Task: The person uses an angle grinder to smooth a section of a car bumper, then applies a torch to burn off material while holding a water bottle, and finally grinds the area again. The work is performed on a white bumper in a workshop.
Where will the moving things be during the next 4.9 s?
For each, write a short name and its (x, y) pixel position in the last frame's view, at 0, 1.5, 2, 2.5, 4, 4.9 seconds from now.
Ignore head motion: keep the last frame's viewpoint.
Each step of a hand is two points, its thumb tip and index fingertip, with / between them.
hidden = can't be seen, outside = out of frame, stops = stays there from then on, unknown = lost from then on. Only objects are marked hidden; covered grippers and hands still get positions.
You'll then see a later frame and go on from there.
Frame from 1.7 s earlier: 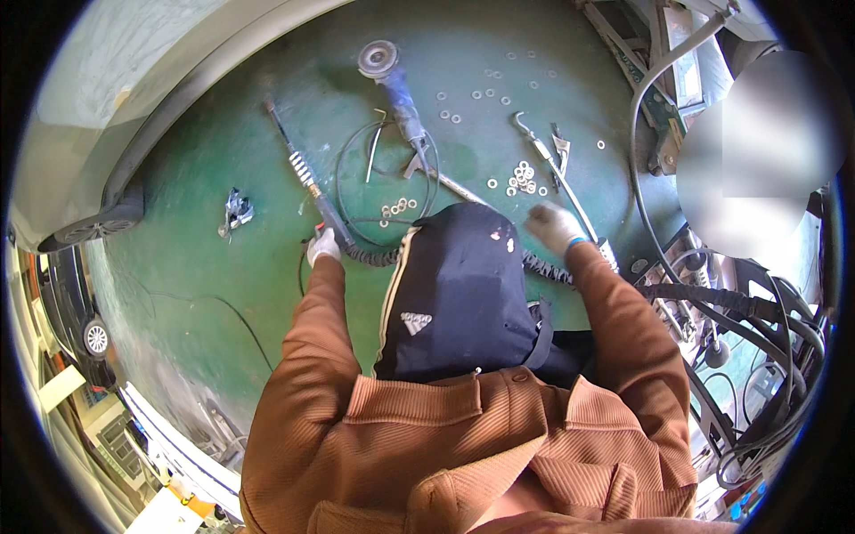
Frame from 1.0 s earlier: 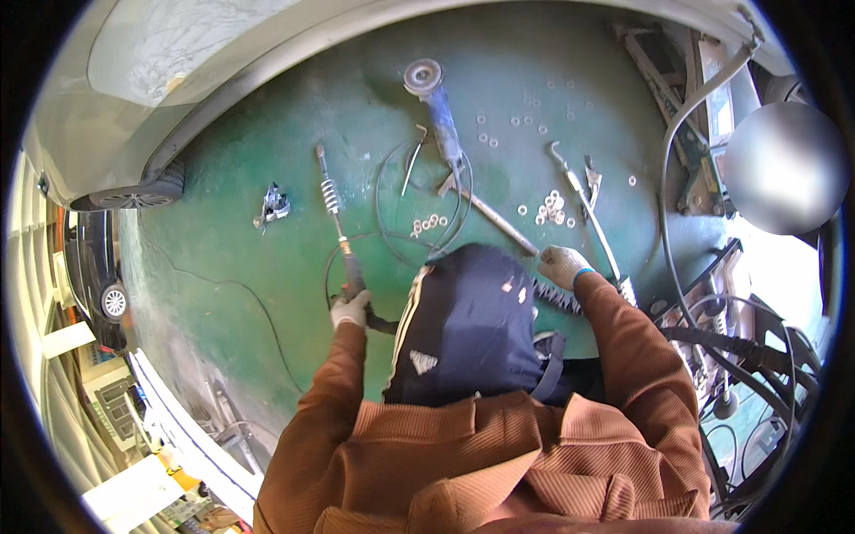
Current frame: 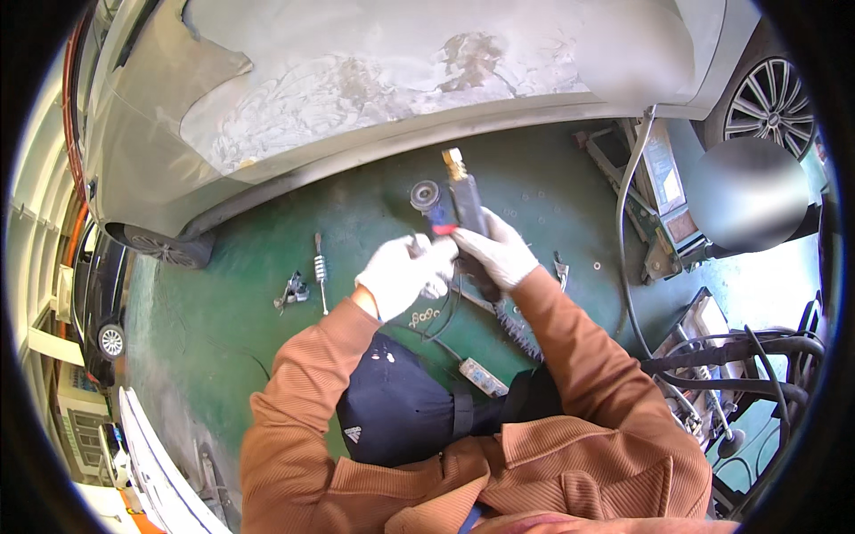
black welding gun with red trigger: (468, 210) (586, 501) outside outside (475, 214) (475, 128)
blue angle grinder: (434, 215) (432, 233) (376, 283) stops
clear plastic water bottle with white cap: hidden hidden hidden (570, 514) (414, 211) (391, 233)
left hand: (438, 248)/(435, 264) (440, 258)/(429, 254) (516, 298)/(515, 287) (541, 508)/(581, 501) (429, 228)/(439, 195) (409, 227)/(405, 213)
right hand: (455, 236)/(451, 216) (581, 497)/(615, 487) outside outside (463, 220)/(453, 217) (442, 144)/(451, 138)

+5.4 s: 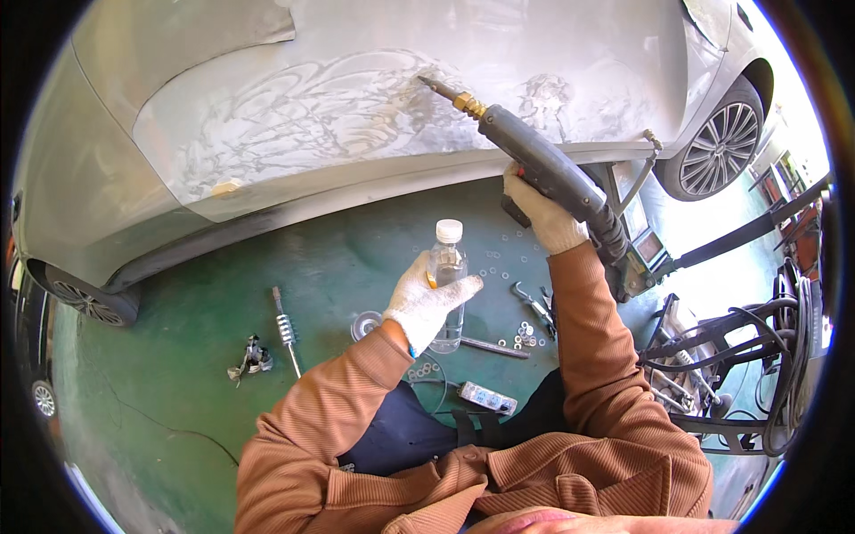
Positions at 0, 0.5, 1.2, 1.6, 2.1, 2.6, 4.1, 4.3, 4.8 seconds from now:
black welding gun with red trigger: (541, 163) (547, 173) (520, 210) (559, 222) (535, 229) (518, 240) (520, 182) (522, 177) (518, 197)
clear plastic water bottle with white cap: (446, 287) (444, 281) (407, 261) (403, 301) (434, 298) (434, 298) (405, 296) (378, 253) (405, 287)
left hand: (478, 282)/(461, 267) (467, 268)/(454, 251) (419, 250)/(414, 218) (412, 291)/(407, 285) (434, 199)/(453, 188) (495, 202)/(508, 184) (414, 298)/(411, 283) (404, 263)/(401, 234) (435, 305)/(427, 284)
right hand: (513, 176)/(517, 168) (515, 200)/(514, 180) (492, 243)/(484, 219) (540, 251)/(526, 223) (514, 259)/(500, 236) (518, 271)/(488, 262) (498, 192)/(509, 175) (499, 189)/(509, 176) (503, 202)/(512, 186)

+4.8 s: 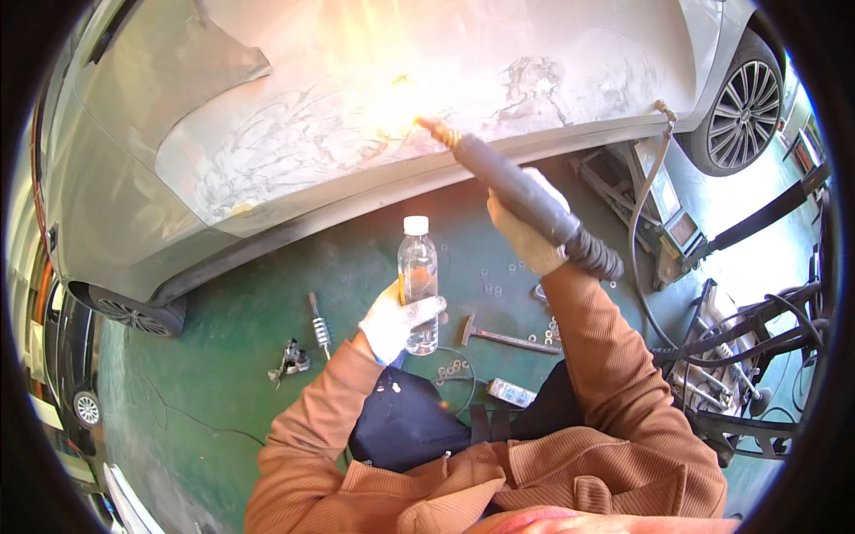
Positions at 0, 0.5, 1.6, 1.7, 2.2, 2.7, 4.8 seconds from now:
black welding gun with red trigger: (514, 190) (539, 193) (544, 196) (559, 192) (530, 177) (511, 165) (618, 192)
clear plastic water bottle with white cap: (418, 287) (414, 285) (416, 283) (416, 283) (417, 282) (380, 270) (260, 167)
left hand: (441, 304)/(435, 284) (431, 289)/(430, 285) (429, 285)/(429, 281) (426, 286)/(426, 281) (429, 285)/(428, 282) (397, 283)/(388, 266) (271, 216)/(243, 193)
right hand: (499, 197)/(508, 179) (509, 196)/(515, 186) (525, 204)/(531, 192) (530, 205)/(537, 195) (507, 191)/(515, 178) (491, 179)/(497, 172) (583, 210)/(583, 194)

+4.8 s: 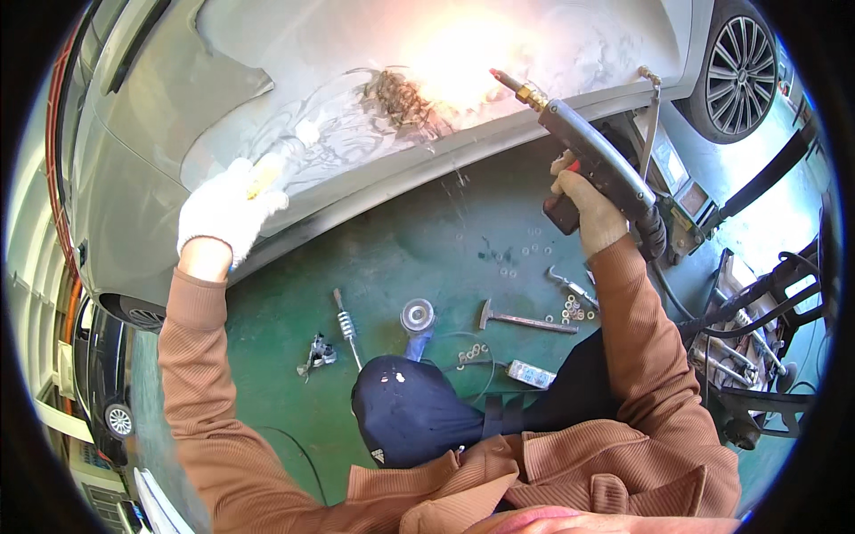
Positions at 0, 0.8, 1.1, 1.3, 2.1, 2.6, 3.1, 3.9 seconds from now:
black welding gun with red trigger: (594, 156) (584, 162) (545, 178) (557, 173) (552, 171) (523, 157) (517, 143) (519, 168)
clear plastic water bottle with white cap: (271, 171) (384, 246) (406, 271) (401, 275) (414, 276) (409, 276) stops
left hand: (282, 210)/(257, 194) (398, 268)/(375, 255) (419, 276)/(410, 260) (421, 278)/(407, 262) (431, 282)/(418, 263) (424, 283)/(414, 265) stops
right hand: (562, 177)/(562, 163) (550, 185)/(547, 170) (516, 197)/(517, 181) (524, 184)/(530, 170) (520, 184)/(526, 174) (502, 169)/(508, 155) (497, 156)/(501, 137) (500, 172)/(504, 156)

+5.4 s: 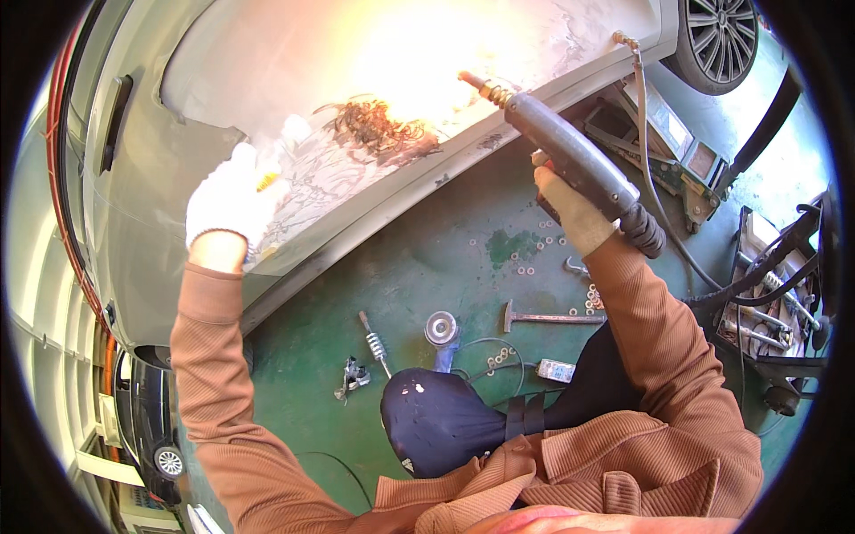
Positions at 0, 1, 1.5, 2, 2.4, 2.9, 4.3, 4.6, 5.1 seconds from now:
black welding gun with red trigger: (570, 155) (570, 161) (546, 182) (506, 165) (505, 163) (501, 161) (566, 161) (562, 166) (556, 171)
clear plastic water bottle with white cap: (270, 176) (358, 247) (451, 297) (449, 299) (450, 297) (449, 296) (304, 179) (312, 197) (358, 237)
left hand: (281, 191)/(253, 176) (376, 264)/(347, 247) (464, 299)/(451, 280) (462, 304)/(447, 281) (463, 302)/(448, 281) (463, 302)/(449, 281) (320, 181)/(297, 159) (328, 201)/(301, 181) (384, 246)/(353, 236)
right hand: (535, 174)/(544, 155) (537, 188)/(535, 170) (519, 208)/(520, 192) (485, 181)/(491, 157) (484, 178)/(488, 154) (479, 179)/(486, 157) (534, 186)/(543, 161) (529, 193)/(539, 168) (525, 197)/(533, 178)

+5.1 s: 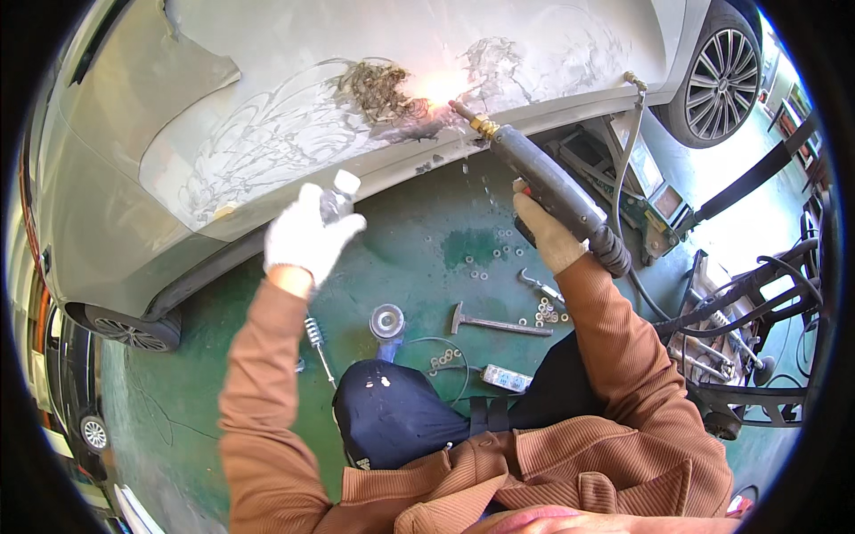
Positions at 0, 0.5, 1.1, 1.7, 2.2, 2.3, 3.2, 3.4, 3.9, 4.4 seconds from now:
black welding gun with red trigger: (548, 182) (551, 186) (549, 188) (584, 170) (588, 175) (589, 175) (564, 182) (550, 190) (544, 189) (558, 192)
clear plastic water bottle with white cap: (329, 211) (416, 294) (414, 292) (387, 243) (365, 207) (377, 230) (421, 286) (422, 286) (416, 274) (404, 283)
left hand: (357, 225)/(322, 208) (434, 293)/(413, 269) (431, 292)/(414, 268) (410, 211)/(403, 209) (403, 178)/(384, 179) (404, 201)/(376, 186) (426, 281)/(424, 261) (429, 276)/(427, 259) (429, 277)/(420, 262) (341, 178)/(326, 151)
right hand: (513, 200)/(523, 184) (513, 188)/(516, 179) (513, 199)/(520, 189) (544, 181)/(544, 175) (551, 185)/(547, 181) (553, 183)/(549, 178) (528, 200)/(526, 184) (516, 213)/(514, 193) (511, 218)/(509, 197) (526, 221)/(523, 204)

